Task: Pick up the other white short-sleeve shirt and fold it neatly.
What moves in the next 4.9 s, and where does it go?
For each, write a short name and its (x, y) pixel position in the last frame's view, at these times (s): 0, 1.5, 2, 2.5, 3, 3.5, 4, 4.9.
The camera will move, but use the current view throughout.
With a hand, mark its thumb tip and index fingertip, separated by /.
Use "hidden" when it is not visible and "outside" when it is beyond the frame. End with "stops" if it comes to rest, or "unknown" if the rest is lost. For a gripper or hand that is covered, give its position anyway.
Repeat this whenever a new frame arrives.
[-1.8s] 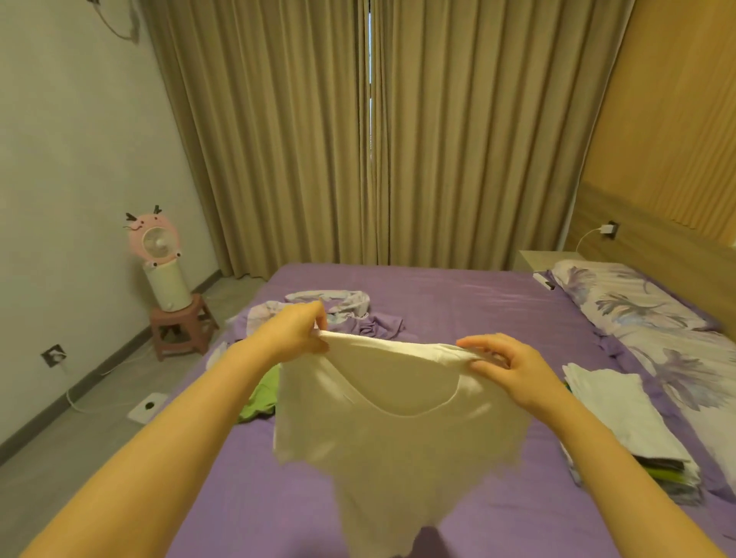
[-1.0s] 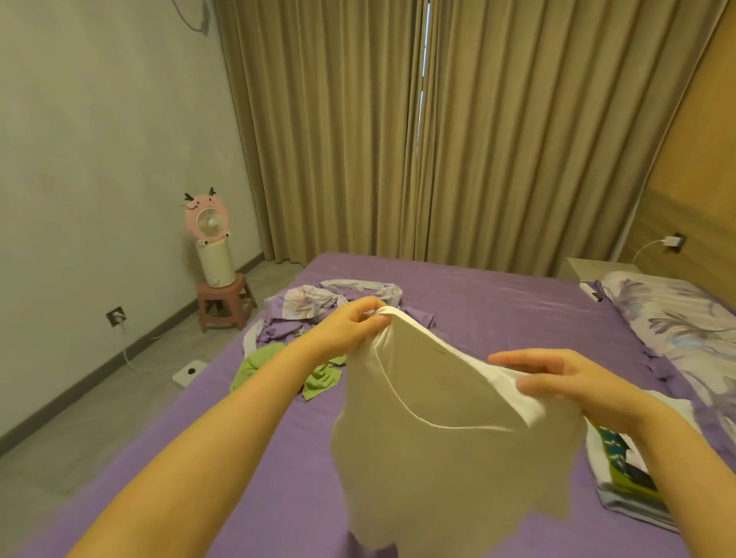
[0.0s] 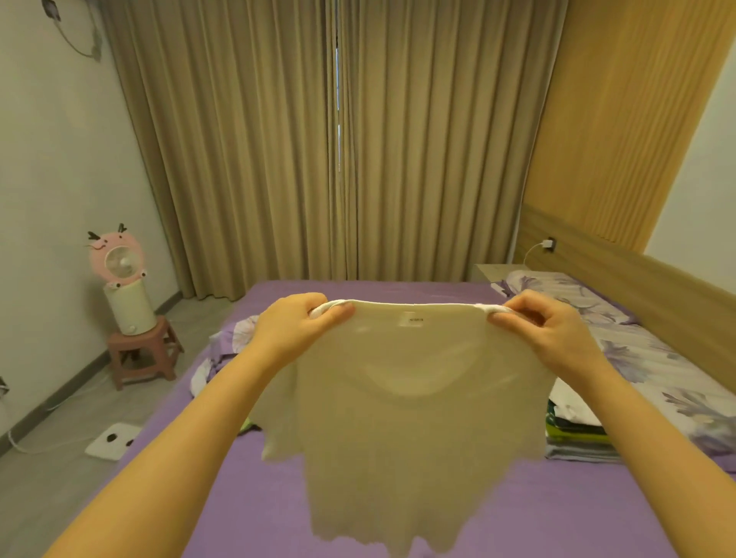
white short-sleeve shirt: (408, 420) (394, 534) (383, 469) (382, 468) (385, 470) (390, 466) (387, 468) (404, 463)
left hand: (348, 302)/(312, 325) (344, 463)/(337, 470) (343, 403)/(336, 410) (341, 410)/(336, 415) (429, 428)/(429, 416) (434, 423)/(427, 407) (460, 440)/(460, 434) (462, 434)/(472, 429)
right hand: (493, 314)/(496, 319) (437, 462)/(438, 465) (414, 403)/(418, 409) (409, 408)/(412, 406) (440, 437)/(443, 444) (458, 435)/(461, 439) (457, 455)/(470, 451) (461, 449)/(465, 456)

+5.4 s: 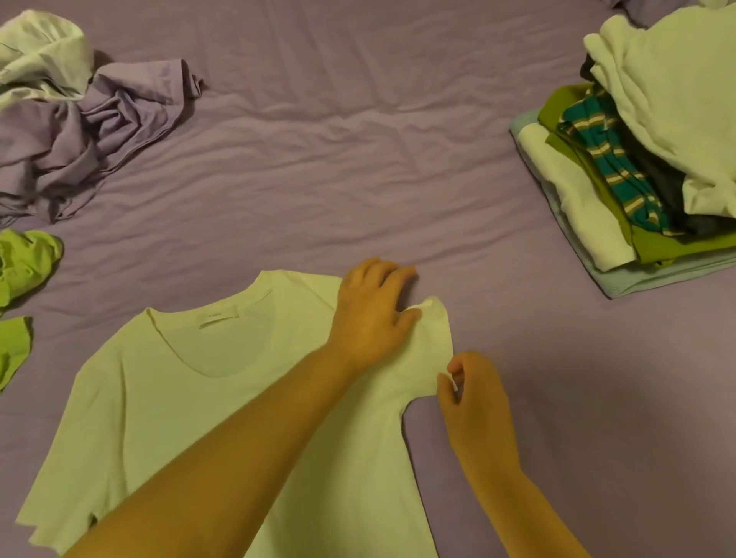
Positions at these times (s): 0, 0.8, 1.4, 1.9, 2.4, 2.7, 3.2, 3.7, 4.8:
white short-sleeve shirt: (270, 460) (266, 487) (243, 473) (202, 479) (225, 517) (250, 541) outside outside outside
left hand: (410, 307)/(408, 271) (309, 382)/(296, 336) (77, 435)/(51, 409) outside/(13, 416) outside/(103, 537) outside outside outside outside
right hand: (444, 373)/(448, 378) (340, 369)/(357, 351) (115, 453)/(141, 401) (60, 455)/(71, 388) (79, 554)/(135, 476) outside outside outside outside

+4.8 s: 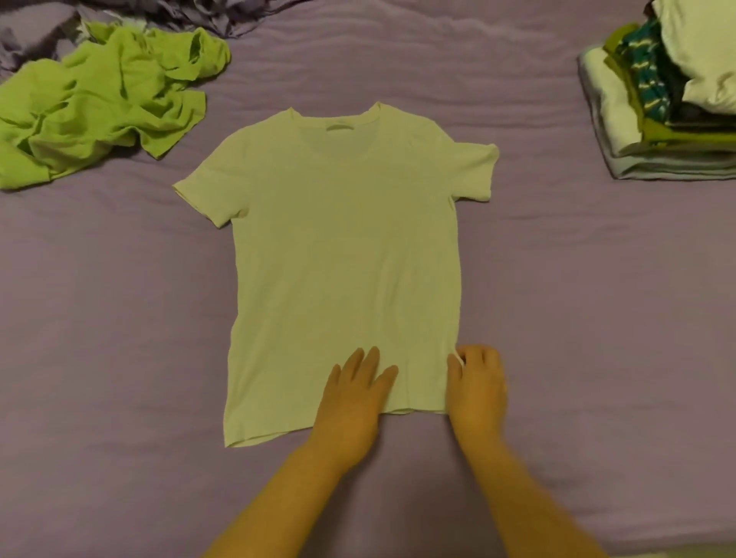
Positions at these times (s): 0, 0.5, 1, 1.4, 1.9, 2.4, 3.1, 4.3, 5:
white short-sleeve shirt: (345, 265) (354, 264) (358, 252) (356, 249) (354, 256) (351, 231) (349, 212) (348, 234) (340, 232)
left hand: (358, 395)/(389, 353) (396, 386)/(398, 328) (419, 412)/(418, 387) (425, 401)/(422, 407) (408, 256)/(404, 224) (431, 179)/(430, 147) (438, 141)/(436, 129) (364, 202)/(355, 176) (419, 156)/(407, 154)
right hand: (457, 355)/(461, 356) (482, 360)/(487, 337) (455, 306)/(459, 303) (461, 309)/(454, 283) (415, 250)/(418, 231) (451, 161)/(464, 147) (469, 164)/(501, 141) (422, 168)/(423, 152) (438, 154)/(438, 154)

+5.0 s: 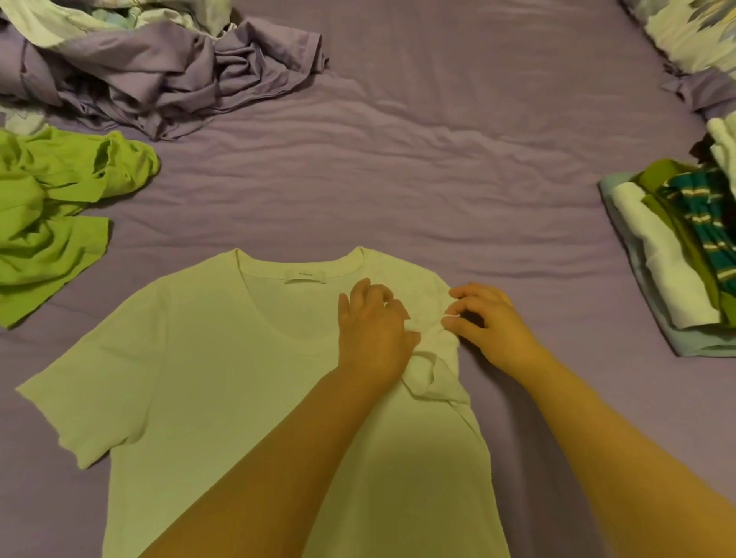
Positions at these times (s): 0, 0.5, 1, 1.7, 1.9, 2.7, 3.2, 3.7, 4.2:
white short-sleeve shirt: (299, 443) (302, 456) (299, 457) (277, 445) (291, 445) (320, 524) (315, 545) (309, 554) (309, 488)
left hand: (418, 325)/(400, 312) (361, 340)/(354, 304) (192, 403)/(190, 354) (87, 318)/(71, 330) (151, 331)/(174, 311) outside outside outside (244, 534)/outside
right hand: (444, 319)/(442, 315) (403, 360)/(417, 314) (257, 402)/(274, 333) (158, 373)/(176, 324) (209, 412)/(231, 363) outside outside outside outside/(396, 498)

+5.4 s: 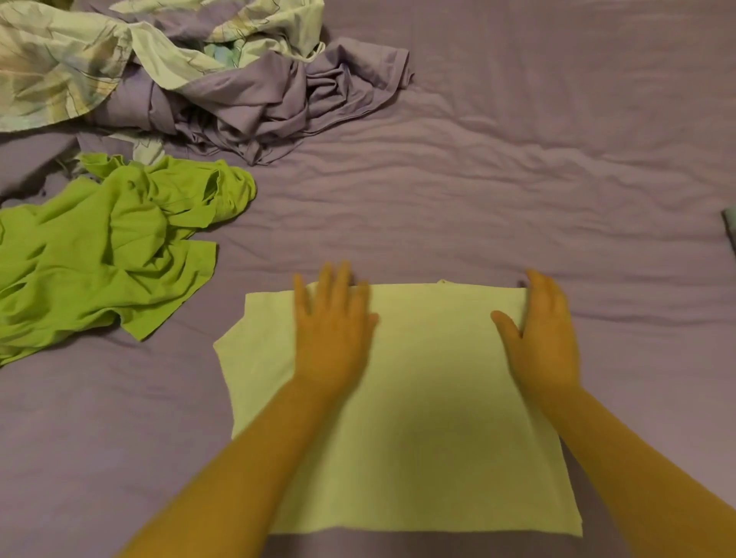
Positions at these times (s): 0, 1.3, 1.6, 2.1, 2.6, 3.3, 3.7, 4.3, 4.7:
white short-sleeve shirt: (408, 403) (348, 406) (342, 413) (302, 432) (306, 421) outside hidden hidden hidden
left hand: (370, 315)/(356, 290) (414, 405)/(394, 383) (392, 421)/(383, 394) (247, 459)/(243, 442) (266, 398)/(238, 394) (326, 453)/(451, 418) unknown
right hand: (500, 310)/(528, 274) (409, 345)/(378, 326) (398, 348)/(387, 319) (243, 347)/(251, 334) (338, 376)/(372, 330) (425, 455)/(419, 368) unknown

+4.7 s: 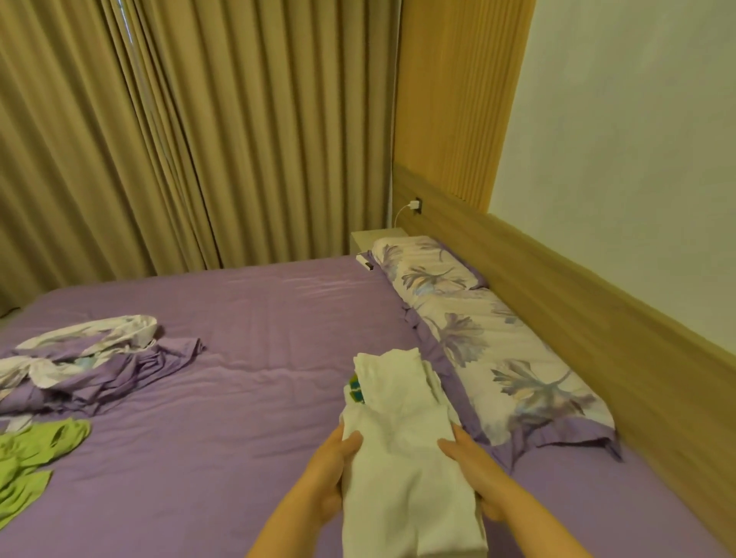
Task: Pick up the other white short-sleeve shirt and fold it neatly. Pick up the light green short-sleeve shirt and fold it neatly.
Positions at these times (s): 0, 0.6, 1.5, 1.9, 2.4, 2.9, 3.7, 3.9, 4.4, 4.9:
white short-sleeve shirt: (408, 477) (407, 370) (401, 386) (401, 386) (401, 386) hidden hidden hidden hidden hidden
light green short-sleeve shirt: (23, 460) (23, 460) (23, 460) (23, 460) (23, 460) (23, 460) (23, 460) (23, 460) (47, 499) outside
left hand: (360, 436)/(366, 420) (378, 349)/(370, 342) (373, 448)/(367, 419) (301, 514)/(295, 473) outside unknown
right hand: (438, 441)/(434, 419) (425, 354)/(426, 339) (428, 432)/(416, 411) (362, 473)/(349, 449) outside outside outside outside outside outside

